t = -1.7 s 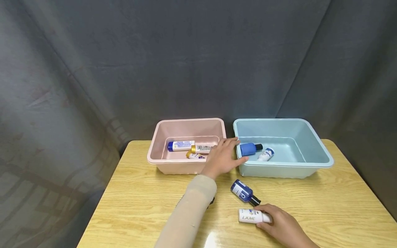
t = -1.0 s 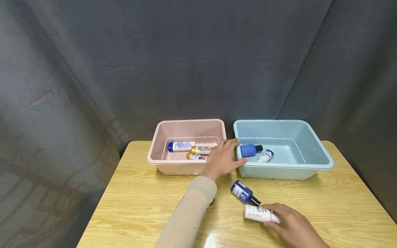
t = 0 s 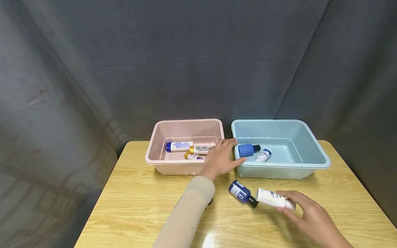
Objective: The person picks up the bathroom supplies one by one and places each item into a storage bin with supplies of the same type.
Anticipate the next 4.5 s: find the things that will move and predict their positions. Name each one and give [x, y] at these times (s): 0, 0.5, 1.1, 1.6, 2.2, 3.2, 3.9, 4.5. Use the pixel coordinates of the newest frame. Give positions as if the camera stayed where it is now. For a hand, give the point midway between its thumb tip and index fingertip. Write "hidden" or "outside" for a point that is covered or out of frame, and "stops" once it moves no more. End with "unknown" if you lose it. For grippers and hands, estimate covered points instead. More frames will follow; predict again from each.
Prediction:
small white bottle with printed label: [275, 199] [281, 190] [285, 175] [284, 165] [285, 160] [286, 152] stops
right hand: [281, 204] [289, 195] [294, 180] [293, 170] [293, 163] [294, 154] stops

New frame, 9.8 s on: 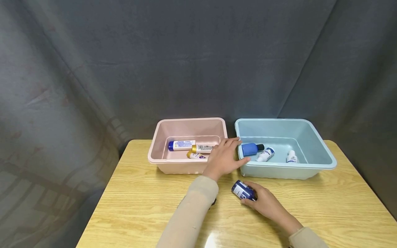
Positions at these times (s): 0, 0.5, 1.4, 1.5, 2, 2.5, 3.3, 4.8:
dark blue bottle with white label and black cap: [246, 192] [246, 192] [249, 192] [250, 192] [251, 190] [252, 190] [266, 189] [293, 174]
right hand: [245, 194] [246, 193] [250, 194] [250, 193] [252, 190] [253, 190] [268, 192] [295, 175]

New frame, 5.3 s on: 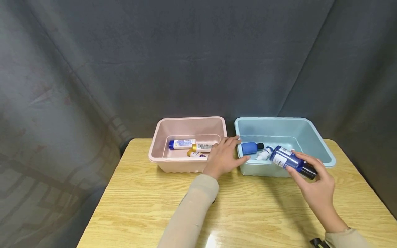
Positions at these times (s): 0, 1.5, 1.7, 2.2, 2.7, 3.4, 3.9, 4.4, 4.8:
dark blue bottle with white label and black cap: [293, 163] [286, 148] [286, 147] [286, 144] stops
right hand: [298, 163] [287, 148] [288, 146] [288, 141] [292, 137] [291, 135] [292, 137] stops

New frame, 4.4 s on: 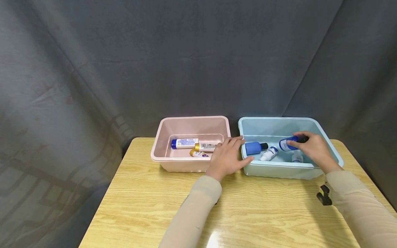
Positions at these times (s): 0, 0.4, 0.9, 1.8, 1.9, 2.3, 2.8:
dark blue bottle with white label and black cap: [293, 143] [293, 143] [288, 161] stops
right hand: [295, 139] [296, 138] [297, 136] [302, 133] stops

